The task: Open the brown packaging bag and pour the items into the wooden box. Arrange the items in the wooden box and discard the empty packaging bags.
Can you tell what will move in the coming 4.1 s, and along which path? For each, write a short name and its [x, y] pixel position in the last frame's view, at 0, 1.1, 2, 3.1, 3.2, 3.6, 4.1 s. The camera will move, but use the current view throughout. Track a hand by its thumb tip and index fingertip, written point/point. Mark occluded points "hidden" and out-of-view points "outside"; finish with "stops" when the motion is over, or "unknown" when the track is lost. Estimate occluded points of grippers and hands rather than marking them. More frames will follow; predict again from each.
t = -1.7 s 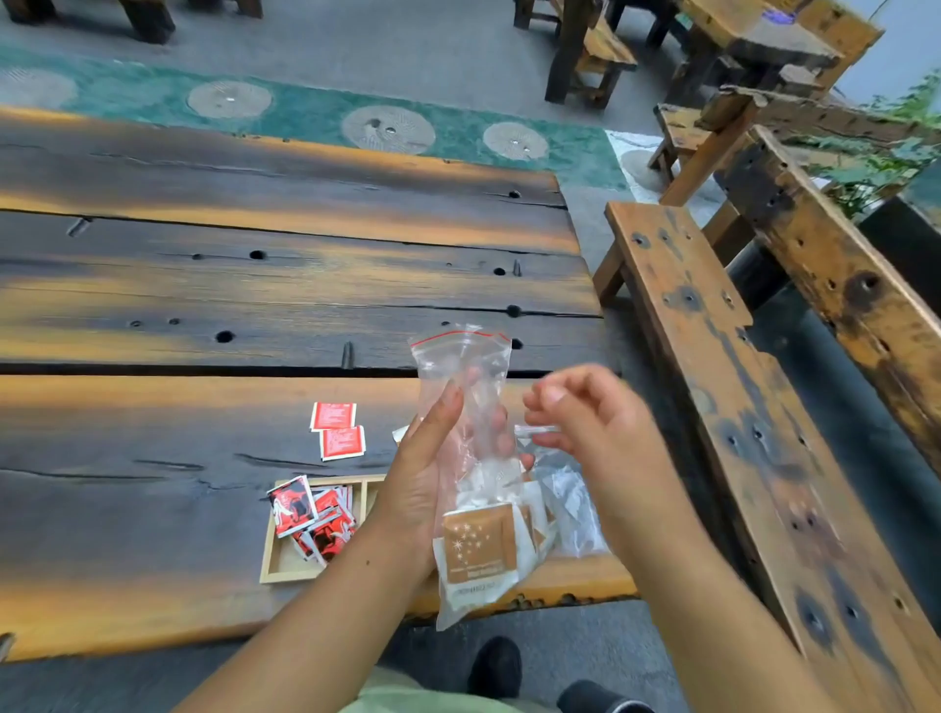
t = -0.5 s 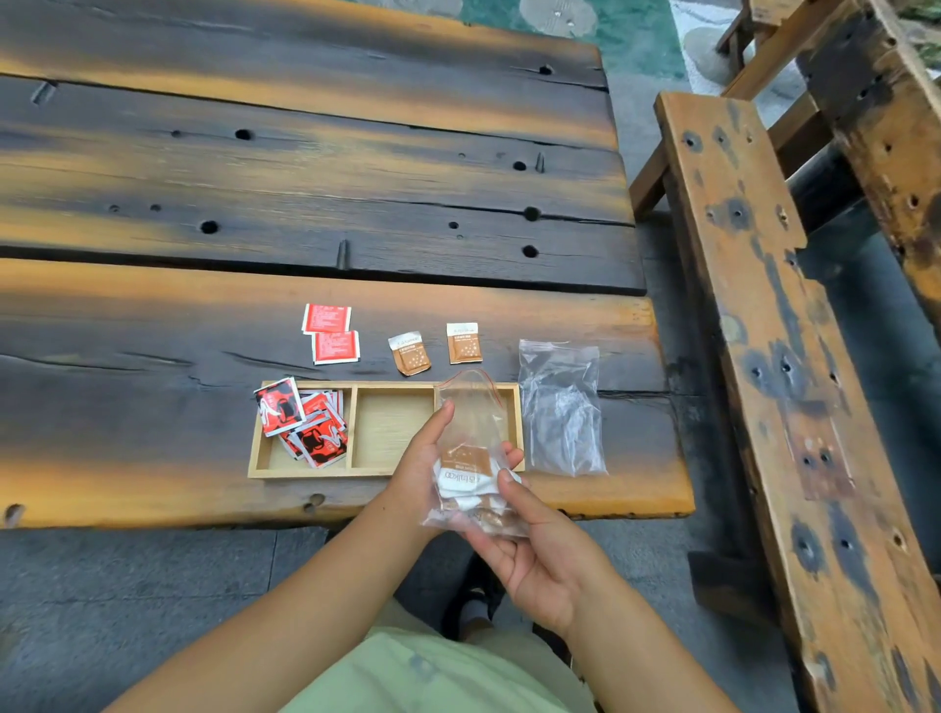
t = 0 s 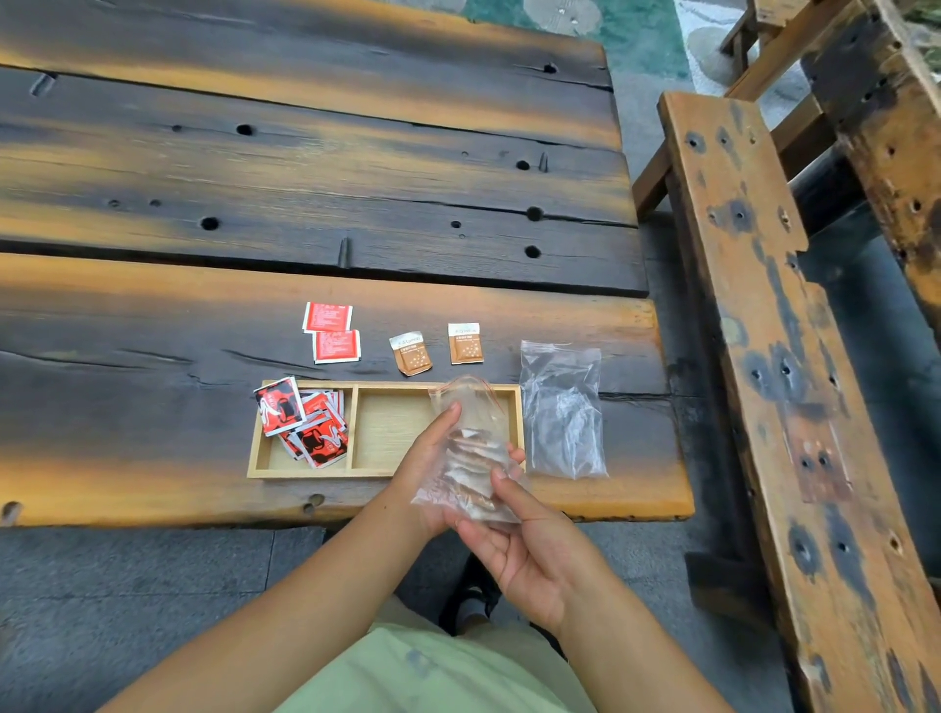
clear zip bag with red seal: [469, 453] [470, 461] [562, 446] [600, 416] stops
bunch of brown and white sachets: [472, 470] [476, 418] stops
left hand: [475, 404]/[509, 438] [470, 404]/[504, 436] [550, 423]/[528, 406] [579, 406]/[575, 370] [583, 428]/[589, 398] [574, 454]/[573, 383] [581, 458]/[572, 386]
right hand: [480, 471]/[466, 469] [507, 461]/[458, 484] [582, 488]/[572, 471] [626, 410]/[635, 415] [632, 418]/[648, 409] [607, 451]/[618, 379] [604, 451]/[616, 379]

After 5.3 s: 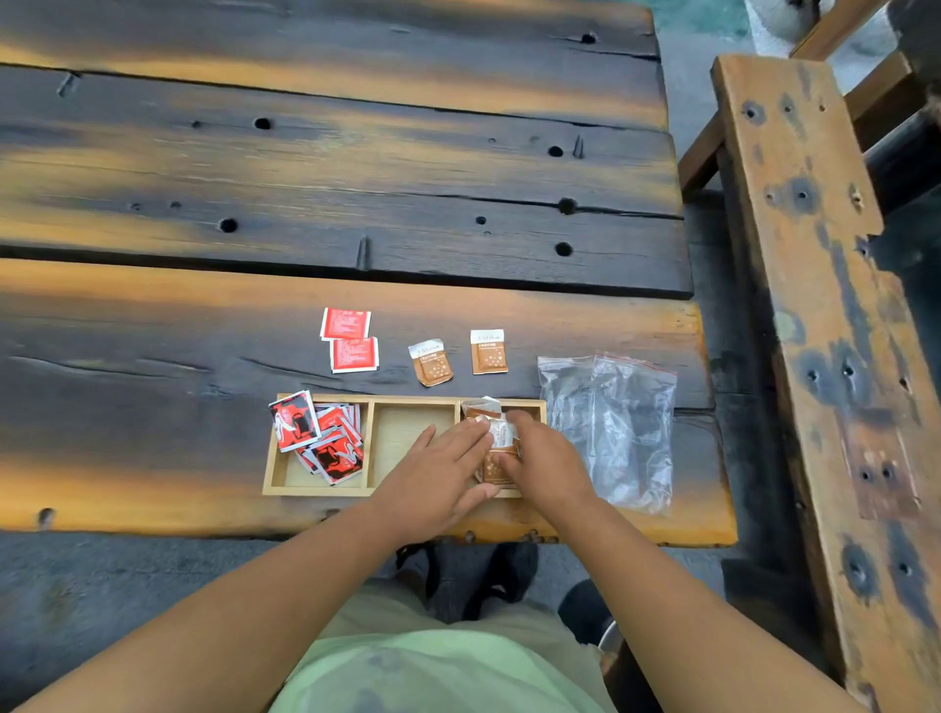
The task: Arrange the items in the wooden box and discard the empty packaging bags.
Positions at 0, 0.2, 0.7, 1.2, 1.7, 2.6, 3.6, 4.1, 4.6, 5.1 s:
pile of red and black sachets: [319, 437] [319, 437] [319, 437] [319, 437] [319, 437] [327, 437] [345, 443] [348, 456] stops
red sachet with white edges: [346, 323] [346, 323] [346, 323] [346, 323] [346, 323] [346, 323] [346, 323] [346, 323] [348, 326] [325, 331]
left hand: [497, 484]/[491, 431] [495, 488]/[490, 430] [490, 498]/[487, 432] [494, 496]/[499, 426] [396, 493]/[391, 443] [296, 508]/[310, 445] [305, 462]/[323, 445] [304, 356]/[312, 358] [345, 335]/[343, 313] [329, 333]/[312, 325]
right hand: [496, 452]/[506, 411] [496, 454]/[507, 441] [497, 448]/[507, 406] [498, 450]/[498, 417] [442, 453]/[439, 439] [333, 484]/[319, 432] [335, 441]/[327, 424] [362, 354]/[361, 345] [358, 364]/[366, 334] [359, 349]/[367, 351]

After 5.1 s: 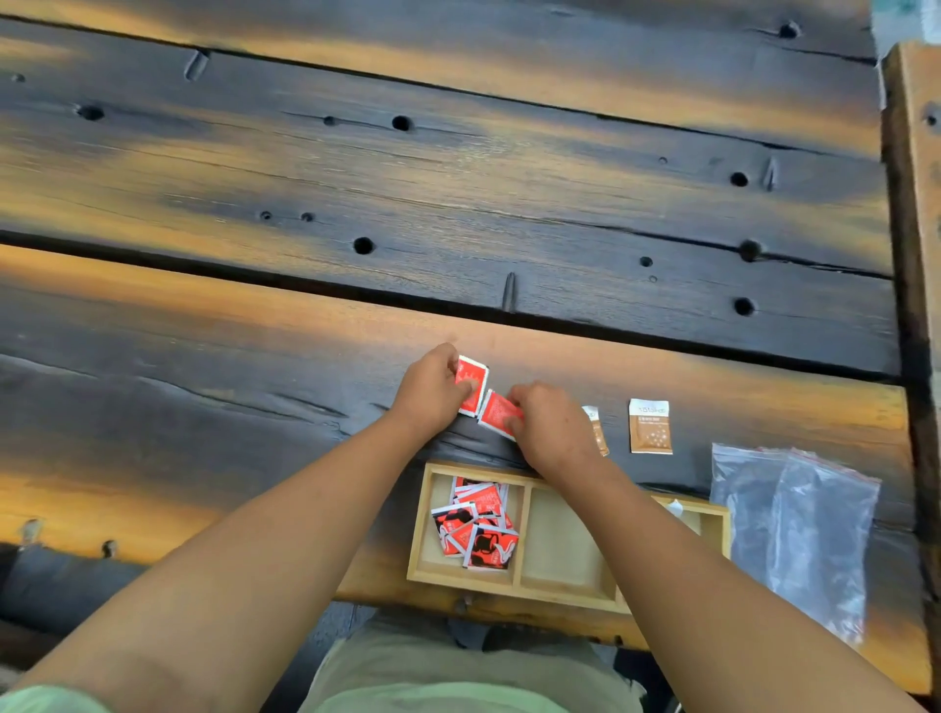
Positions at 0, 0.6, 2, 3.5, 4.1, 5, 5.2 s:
red sachet with white edges: [469, 385] [462, 472] [474, 564] hidden hidden hidden hidden
red sachet with white edges: [501, 415] [502, 479] [486, 555] stops
brown sachet with white top: [594, 431] [594, 431] [594, 431] [601, 440] [661, 491] [670, 542] [672, 544]
brown sachet with white top: [650, 426] [650, 426] [650, 426] [656, 457] [675, 490] [674, 542] [674, 542]
left hand: [470, 385]/[459, 379] [461, 465]/[468, 462] [489, 498]/[479, 498] [603, 431]/[599, 432] [639, 451]/[659, 472] [657, 523]/[656, 516] [651, 528]/[660, 523]
right hand: [507, 411]/[513, 412] [508, 488]/[511, 493] [568, 520]/[567, 529] [650, 445]/[668, 450] [665, 479]/[690, 465] [677, 530]/[695, 530] [675, 529]/[698, 530]

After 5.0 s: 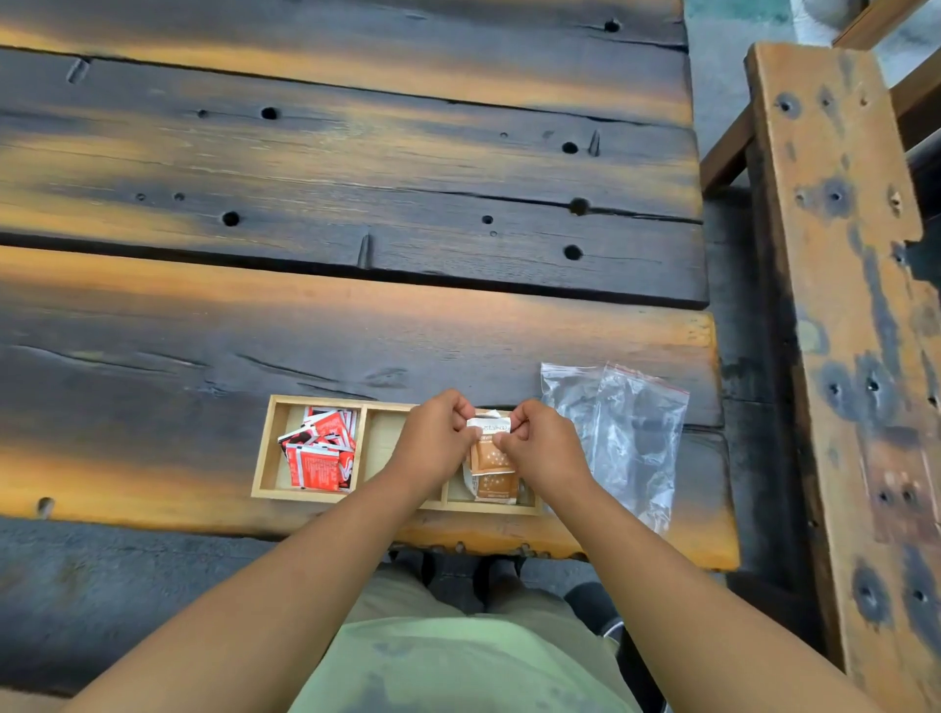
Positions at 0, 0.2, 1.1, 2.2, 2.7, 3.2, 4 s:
clear zip bag with red seal: [638, 445] [638, 445] [638, 445] [626, 450] [611, 451] [611, 438] [638, 491]
second clear zip bag: [585, 429] [585, 429] [585, 429] [582, 443] [583, 445] [609, 436] [639, 489]
brown sachet with white top: [493, 445] [493, 446] [493, 447] [507, 464] [507, 464] [507, 464] hidden
left hand: [476, 430]/[472, 421] [470, 433]/[475, 427] [483, 445]/[460, 448] [560, 396]/[551, 381] [554, 409]/[549, 407] [619, 370]/[601, 393] [647, 452]/[658, 440]
right hand: [496, 436]/[510, 433] [496, 435]/[514, 433] [501, 433]/[522, 439] [629, 444]/[637, 443] [662, 447]/[688, 452] [658, 440]/[676, 451] [684, 517]/[678, 512]

